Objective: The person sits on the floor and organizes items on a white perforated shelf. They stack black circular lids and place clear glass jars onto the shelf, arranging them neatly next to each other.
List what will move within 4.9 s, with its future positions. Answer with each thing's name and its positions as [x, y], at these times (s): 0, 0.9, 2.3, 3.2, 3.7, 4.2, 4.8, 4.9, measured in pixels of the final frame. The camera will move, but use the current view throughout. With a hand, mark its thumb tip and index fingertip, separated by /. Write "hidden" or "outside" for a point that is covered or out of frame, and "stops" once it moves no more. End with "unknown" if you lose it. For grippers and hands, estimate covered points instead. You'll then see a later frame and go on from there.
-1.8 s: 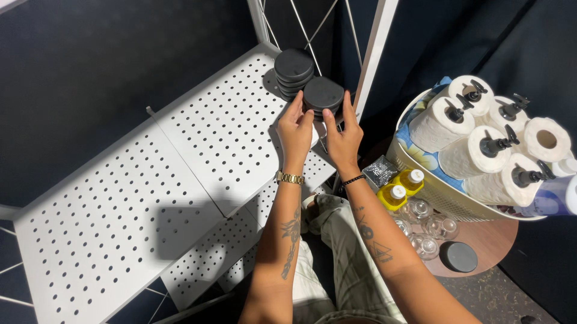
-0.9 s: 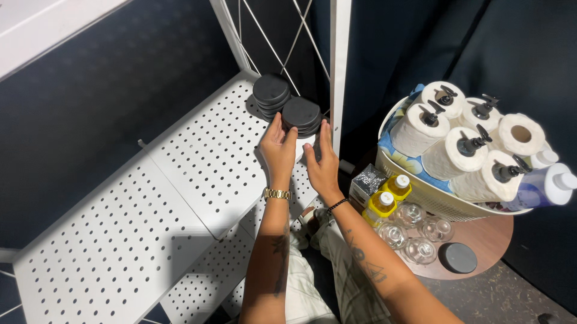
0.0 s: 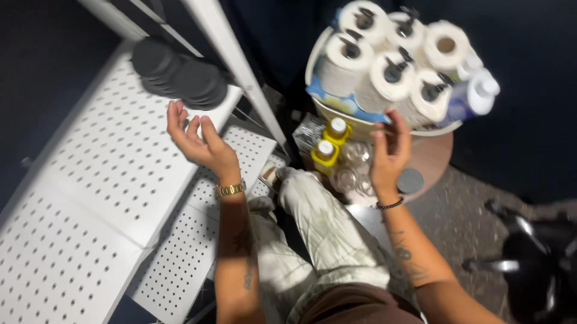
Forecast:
black round lid: [410, 181] [412, 183] [426, 185] [192, 93] [192, 84] stops
left hand: [209, 116]/[174, 106] [420, 179]/[399, 183] [433, 203]/[407, 177] [183, 124]/[151, 100] [185, 106]/[158, 88] [188, 108]/[161, 94] stops
right hand: [377, 132]/[394, 113] [422, 193]/[430, 188] [442, 182]/[446, 170] [210, 118]/[220, 82] [208, 103]/[216, 80] [217, 108]/[222, 83] stops

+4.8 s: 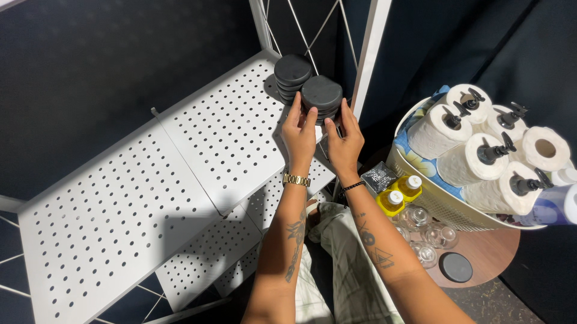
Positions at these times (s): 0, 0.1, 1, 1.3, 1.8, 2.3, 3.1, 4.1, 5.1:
black round lid: [455, 267] [455, 267] [455, 267] [455, 267] [455, 267] [484, 268] [461, 289] [375, 139] [330, 85]
left hand: [314, 109]/[298, 92] [314, 109]/[298, 92] [315, 109]/[299, 94] [311, 113]/[298, 97] [308, 123]/[299, 112] [498, 282]/[497, 267] outside/[469, 303] [376, 169]/[352, 119] [310, 94]/[301, 80]
right hand: [329, 119]/[346, 99] [330, 119]/[346, 99] [329, 121]/[345, 102] [330, 130]/[358, 109] [421, 240]/[454, 231] [475, 299]/[478, 302] [472, 289]/[472, 291] [380, 168]/[401, 127] [337, 104]/[348, 90]

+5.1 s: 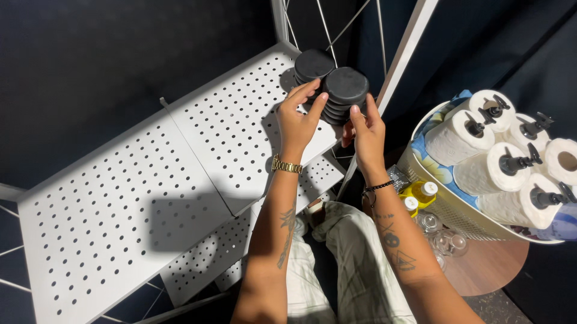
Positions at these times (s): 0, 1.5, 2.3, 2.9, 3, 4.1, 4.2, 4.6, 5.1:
clear round glass jar: [402, 243] [402, 243] [402, 242] [398, 249] [393, 251] [258, 110] [258, 97] [274, 61] [279, 57]
left hand: [327, 95]/[319, 79] [398, 201]/[402, 192] [419, 236]/[389, 229] [398, 258]/[383, 239] [388, 259]/[377, 239] [271, 121]/[235, 102] [271, 109]/[235, 90] [283, 72]/[255, 50] [286, 68]/[260, 45]
right hand: [354, 106]/[365, 92] [489, 253]/[501, 239] [394, 257]/[419, 236] [393, 267]/[415, 239] [385, 268]/[409, 239] [260, 138]/[275, 98] [266, 137]/[282, 96] [272, 127]/[285, 97] [271, 127]/[282, 98]

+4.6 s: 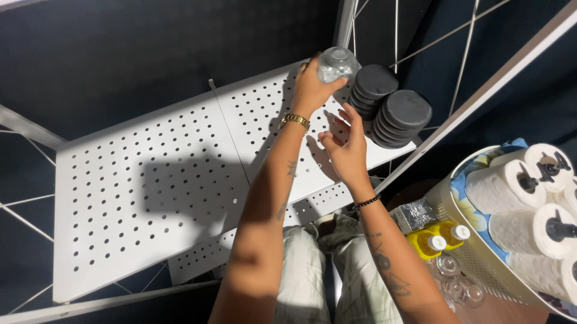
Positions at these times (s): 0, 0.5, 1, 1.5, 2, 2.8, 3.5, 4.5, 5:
black round lid: [408, 109] [408, 109] [408, 109] [408, 109] [408, 107] [384, 79] [377, 63] stops
stack of black lids: [372, 90] [372, 90] [372, 90] [372, 90] [372, 89] [351, 61] [345, 49] [349, 53] [349, 60]
stack of black lids: [401, 120] [401, 120] [401, 120] [401, 120] [401, 118] [379, 90] [374, 75] [370, 77] [369, 84]
clear round glass jar: [336, 67] [343, 63] [312, 70] [297, 102] stops
left hand: [345, 79]/[320, 51] [348, 76]/[326, 47] [323, 89]/[297, 63] [320, 120]/[293, 72] [360, 121]/[348, 101] [337, 90]/[324, 74] [337, 83]/[320, 67] [349, 99]/[333, 77] [270, 97]/[262, 89]
right hand: [324, 134]/[344, 106] [323, 133]/[341, 106] [330, 134]/[339, 116] [389, 151]/[424, 136] [385, 146]/[417, 131] [367, 120]/[392, 108] [354, 103]/[385, 86] [363, 114]/[390, 97] [330, 121]/[335, 106]

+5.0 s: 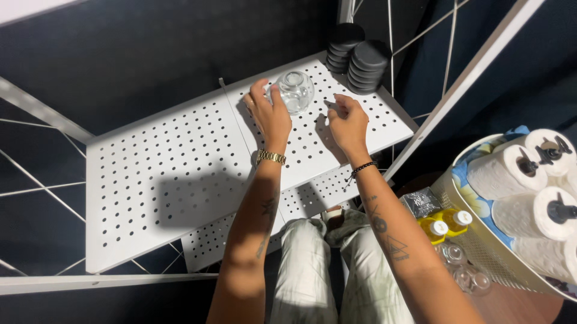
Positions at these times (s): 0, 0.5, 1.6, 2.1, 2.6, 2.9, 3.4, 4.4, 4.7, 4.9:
clear round glass jar: [294, 91] [312, 71] stops
clear round glass jar: [453, 254] [453, 254] [453, 254] [453, 254] [451, 248] [437, 257] [428, 258] [350, 116] [340, 90] [336, 90]
left hand: [275, 88]/[267, 81] [293, 81]/[293, 73] [318, 103]/[310, 82] [455, 233]/[465, 222] [420, 263]/[414, 260] [410, 253]/[402, 254] [421, 250]/[417, 258] [343, 123]/[324, 107] [328, 88]/[316, 85] [318, 87]/[311, 84]
right hand: [332, 110]/[337, 96] [325, 89]/[330, 72] [340, 136]/[345, 110] [448, 254]/[454, 239] [444, 256]/[459, 242] [443, 257]/[450, 250] [436, 253]/[442, 251] [343, 133]/[382, 103] [334, 103]/[363, 72] [334, 104]/[358, 76]

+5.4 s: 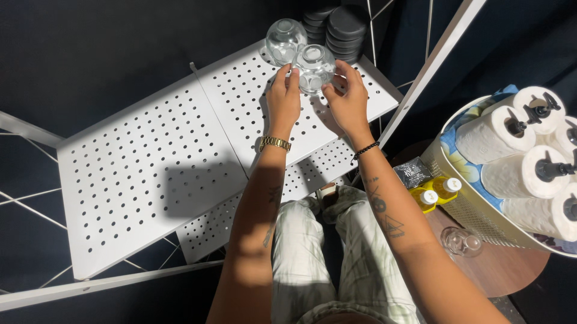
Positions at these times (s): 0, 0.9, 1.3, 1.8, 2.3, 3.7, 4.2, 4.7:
clear round glass jar: [445, 261] [445, 261] [445, 261] [447, 261] [435, 266] [365, 77] stops
left hand: [293, 71]/[290, 68] [287, 73]/[281, 65] [330, 111]/[321, 104] [466, 246]/[454, 242] [453, 253]/[437, 251] [342, 77]/[342, 67] [346, 76]/[341, 66] [340, 77]/[332, 66]
right hand: [326, 87]/[338, 63] [336, 90]/[348, 63] [432, 179]/[446, 164] [475, 273]/[483, 270] [455, 276]/[449, 272] [392, 82]/[392, 68] [389, 82]/[389, 70] [390, 89]/[391, 78]

